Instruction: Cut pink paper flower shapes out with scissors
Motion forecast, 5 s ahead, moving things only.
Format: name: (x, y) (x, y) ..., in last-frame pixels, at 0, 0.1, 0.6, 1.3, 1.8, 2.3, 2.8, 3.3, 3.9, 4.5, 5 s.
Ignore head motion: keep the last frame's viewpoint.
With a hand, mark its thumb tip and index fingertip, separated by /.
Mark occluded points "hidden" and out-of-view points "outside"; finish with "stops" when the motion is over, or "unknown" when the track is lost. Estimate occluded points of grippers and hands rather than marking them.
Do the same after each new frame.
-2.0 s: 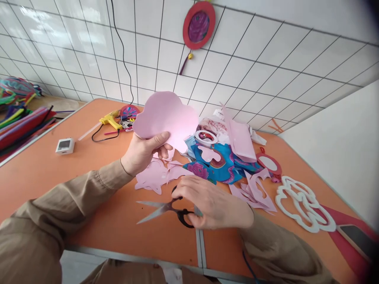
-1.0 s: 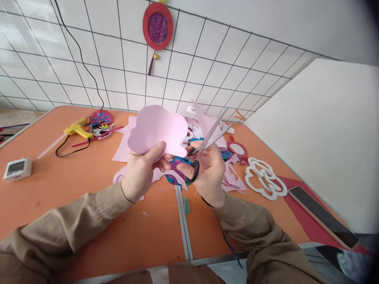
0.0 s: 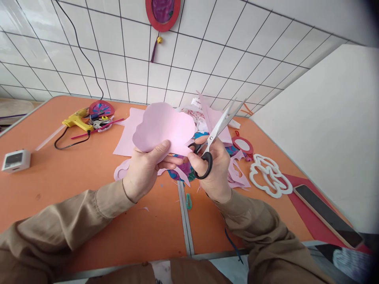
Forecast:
pink paper flower shape: (164, 129) (164, 129) (166, 132) (160, 125) (155, 114) (162, 121) (164, 122) (163, 121) (162, 119) stops
black-handled scissors: (211, 138) (210, 138) (206, 138) (197, 133) (179, 147) (180, 148) (179, 147) stops
left hand: (176, 141)/(174, 146) (175, 141)/(174, 148) (175, 144)/(173, 150) (172, 142)/(168, 148) (166, 133)/(160, 132) (170, 140)/(166, 143) (170, 141)/(166, 146) (169, 140)/(165, 143) (168, 139)/(161, 136) stops
right hand: (186, 152)/(195, 145) (186, 153)/(194, 145) (183, 152)/(193, 144) (185, 151)/(186, 143) (182, 168)/(171, 160) (182, 166)/(175, 163) (181, 167)/(177, 165) (182, 167)/(174, 163) (181, 168)/(172, 161) (179, 168)/(173, 163) (177, 167)/(174, 163)

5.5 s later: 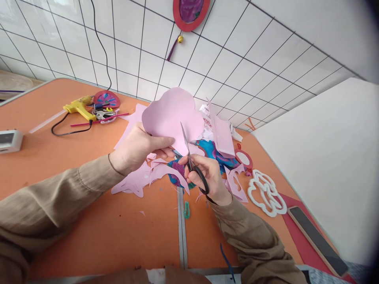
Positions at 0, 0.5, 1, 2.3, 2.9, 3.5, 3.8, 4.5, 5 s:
pink paper flower shape: (174, 118) (171, 119) (171, 120) (166, 126) (171, 121) (169, 123) (167, 126) (166, 129) (168, 124)
left hand: (179, 142)/(172, 141) (178, 141)/(175, 143) (177, 142)/(174, 144) (177, 144)/(175, 152) (181, 144)/(176, 151) (180, 144)/(178, 153) (179, 145)/(178, 152) (180, 147)/(180, 152) (183, 146)/(177, 155)
right hand: (186, 173)/(181, 169) (186, 173)/(181, 168) (184, 174)/(181, 169) (187, 174)/(181, 168) (188, 177)/(181, 169) (185, 175)/(181, 168) (184, 175)/(181, 169) (186, 176)/(180, 169) (193, 178)/(187, 174)

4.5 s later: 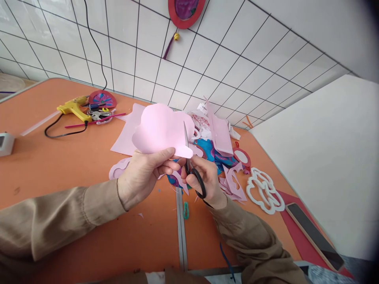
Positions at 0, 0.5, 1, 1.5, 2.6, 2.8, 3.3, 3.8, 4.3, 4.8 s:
pink paper flower shape: (163, 130) (165, 125) (165, 125) (165, 129) (164, 124) (149, 106) (169, 116) (180, 133) (182, 137) (183, 138)
black-handled scissors: (188, 149) (190, 150) (189, 150) (188, 149) (187, 149) (186, 153) (146, 210) (141, 201) stops
left hand: (178, 148)/(178, 154) (180, 147)/(175, 156) (180, 146)/(174, 154) (180, 148)/(175, 156) (178, 144)/(173, 155) (166, 125)/(162, 128) (178, 143)/(172, 148) (186, 160)/(180, 160) (189, 163)/(184, 160) (189, 162)/(182, 162)
right hand: (185, 178)/(178, 170) (192, 180)/(185, 175) (184, 179)/(180, 171) (186, 180)/(180, 170) (181, 181)/(176, 167) (178, 178)/(179, 161) (162, 211)/(155, 204) unknown

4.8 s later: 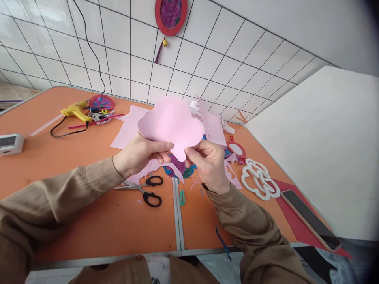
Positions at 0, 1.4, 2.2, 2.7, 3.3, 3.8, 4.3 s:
pink paper flower shape: (171, 125) (174, 131) (177, 139) (179, 139) (175, 143) (174, 143) (171, 133)
left hand: (178, 145)/(172, 146) (177, 150)/(172, 151) (182, 159)/(175, 160) (177, 143)/(179, 153) (179, 144)/(177, 148) (176, 143)/(173, 151) (169, 133)/(166, 143)
right hand: (182, 147)/(185, 156) (191, 145)/(191, 146) (187, 142)/(197, 154) (189, 141)/(196, 152) (184, 147)/(194, 156) (189, 139)/(194, 152) (149, 197)/(145, 191)

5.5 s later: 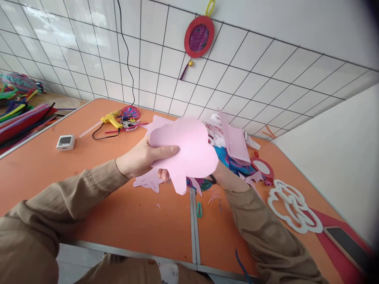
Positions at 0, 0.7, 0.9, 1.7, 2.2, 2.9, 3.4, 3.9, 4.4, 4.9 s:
pink paper flower shape: (184, 149) (182, 152) (180, 153) (178, 154) (175, 154) (174, 153) (174, 152) (175, 152) (177, 151) (182, 153)
black-handled scissors: hidden (209, 150) (209, 153) (204, 156) (201, 155) (199, 156) (199, 156) (200, 154) (203, 152) (205, 149)
left hand: (184, 148)/(182, 157) (183, 152)/(176, 169) (182, 153)/(172, 171) (178, 154)/(168, 173) (175, 154)/(165, 172) (176, 153)/(167, 170) (175, 152)/(168, 168) (176, 153)/(165, 168) (179, 154)/(171, 166) (183, 154)/(180, 167)

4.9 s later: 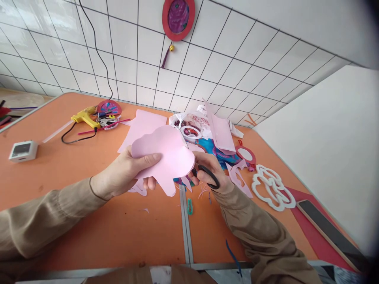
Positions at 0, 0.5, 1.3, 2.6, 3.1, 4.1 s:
pink paper flower shape: (165, 155) (164, 160) stops
black-handled scissors: (188, 149) (184, 147) (181, 148) stops
left hand: (166, 155)/(164, 169) (165, 159)/(162, 181) (166, 164)/(168, 180) (164, 163)/(163, 185) stops
right hand: (196, 177)/(188, 170) (190, 175)/(185, 170) (187, 180)/(179, 175) (190, 177)/(186, 172) (188, 175)/(182, 170) (186, 175)/(181, 170)

